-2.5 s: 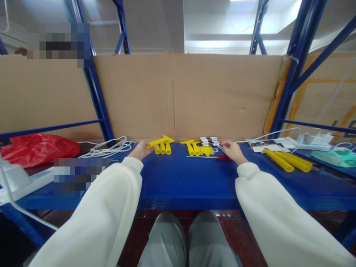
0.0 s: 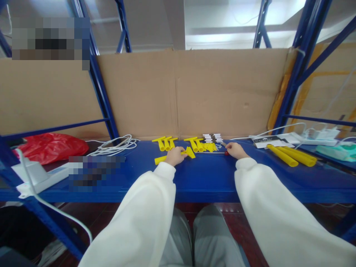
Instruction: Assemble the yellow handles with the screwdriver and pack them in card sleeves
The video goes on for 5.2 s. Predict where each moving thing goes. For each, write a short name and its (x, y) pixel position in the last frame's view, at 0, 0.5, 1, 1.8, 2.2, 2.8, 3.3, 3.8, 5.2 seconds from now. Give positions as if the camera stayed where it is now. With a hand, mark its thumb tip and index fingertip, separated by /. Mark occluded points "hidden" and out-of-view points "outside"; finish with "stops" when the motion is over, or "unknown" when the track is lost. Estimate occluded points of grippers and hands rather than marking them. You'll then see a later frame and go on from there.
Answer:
yellow scraper handle: (175, 156) (175, 156) (175, 157) (176, 154) (177, 153) (178, 154) (179, 156) (182, 155) (175, 154)
metal scraper blade: (225, 146) (226, 146) (216, 146) (195, 146) (194, 146) (195, 145) (196, 147) (203, 154) (193, 150)
left hand: (186, 154)/(185, 151) (186, 154)/(185, 151) (187, 154)/(185, 151) (187, 152)/(188, 148) (187, 151)/(188, 145) (189, 151)/(195, 147) (190, 152)/(196, 148) (193, 155)/(202, 151) (186, 151)/(193, 148)

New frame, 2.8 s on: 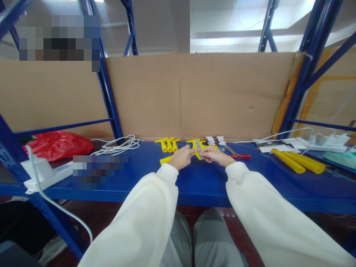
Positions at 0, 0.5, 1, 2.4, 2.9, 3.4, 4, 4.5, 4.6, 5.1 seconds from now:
metal scraper blade: (199, 148) (200, 150) (206, 157) (197, 152) (198, 153) (198, 154) (199, 154) (199, 154) (199, 154) hidden
yellow clamp plate: hidden hidden hidden hidden hidden (213, 149) (219, 143) (208, 151) (208, 150) (201, 154)
left hand: (192, 153)/(198, 150) (193, 155)/(199, 150) (195, 157)/(204, 154) (189, 153)/(195, 150) (190, 154)/(195, 152) (190, 154)/(195, 151) (191, 155)/(196, 152) (192, 155)/(196, 152) (192, 155)/(196, 152) (193, 157)/(195, 148)
right hand: (196, 154)/(202, 156) (196, 157)/(203, 157) (200, 145)/(204, 149) (229, 149)/(228, 150) (212, 152)/(215, 153) (214, 151)/(215, 149) (220, 137)/(218, 139) (206, 149)/(205, 148) (206, 147)/(204, 147) (200, 148)/(202, 151)

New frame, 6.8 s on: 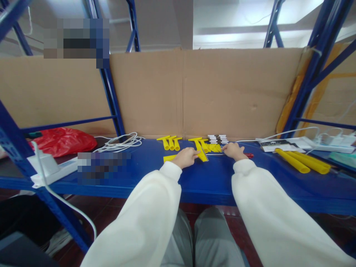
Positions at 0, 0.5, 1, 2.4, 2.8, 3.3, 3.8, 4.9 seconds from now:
yellow clamp plate: (202, 155) (204, 156) (206, 156) (206, 157) (206, 156) (207, 156) (204, 153) (195, 145)
left hand: (196, 155)/(199, 153) (197, 156)/(202, 154) (200, 157)/(205, 156) (201, 157)/(205, 157) (199, 155)/(205, 153) (201, 155)/(206, 154) (197, 154)/(202, 148) (195, 147)/(197, 142)
right hand: (224, 150)/(219, 150) (221, 151)/(219, 151) (213, 147)/(216, 148) (204, 149)/(206, 146) (204, 147)/(205, 147) (204, 147)/(203, 147) (200, 151)/(203, 150) (229, 149)/(225, 148)

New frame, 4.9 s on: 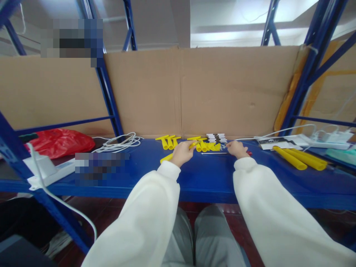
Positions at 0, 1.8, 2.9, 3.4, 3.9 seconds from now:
yellow scraper handle: (179, 153) (183, 141) (190, 163) stops
yellow clamp plate: (194, 145) (185, 127) (196, 146) stops
left hand: (194, 147)/(195, 141) (191, 129)/(189, 134) (200, 150)/(199, 149) stops
right hand: (227, 147)/(224, 147) (218, 141)/(215, 142) (201, 147)/(203, 147) stops

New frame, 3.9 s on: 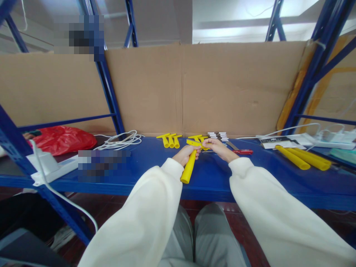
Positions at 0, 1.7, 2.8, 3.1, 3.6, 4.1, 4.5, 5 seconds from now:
yellow scraper handle: (191, 161) (185, 157) (186, 159) stops
yellow clamp plate: (196, 145) (184, 142) (188, 143) stops
red-handled screwdriver: (236, 152) (233, 152) (228, 139) (228, 139) (228, 139) (228, 138) (228, 138) (223, 137)
left hand: (201, 148)/(200, 147) (191, 144)/(188, 143) (193, 148)/(192, 148) (193, 148)/(192, 147) (194, 147)/(192, 147) (194, 147)/(192, 147) (194, 147)/(193, 147) (192, 151)/(192, 150)
right hand: (202, 145)/(202, 145) (229, 149)/(230, 148) (230, 140)/(227, 138) (230, 139)/(227, 138) (230, 140)/(227, 138) (230, 139)/(227, 138) (229, 139)/(227, 138) (227, 137)/(222, 136)

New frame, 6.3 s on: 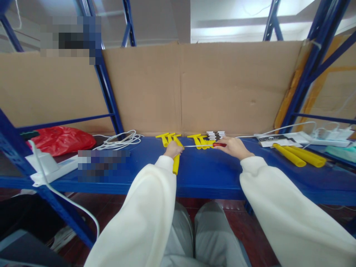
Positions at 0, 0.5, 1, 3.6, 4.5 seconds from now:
right hand: (214, 146)/(215, 145) (219, 150)/(221, 145) (217, 136)/(223, 139) (219, 134)/(227, 138) (225, 130)/(226, 137)

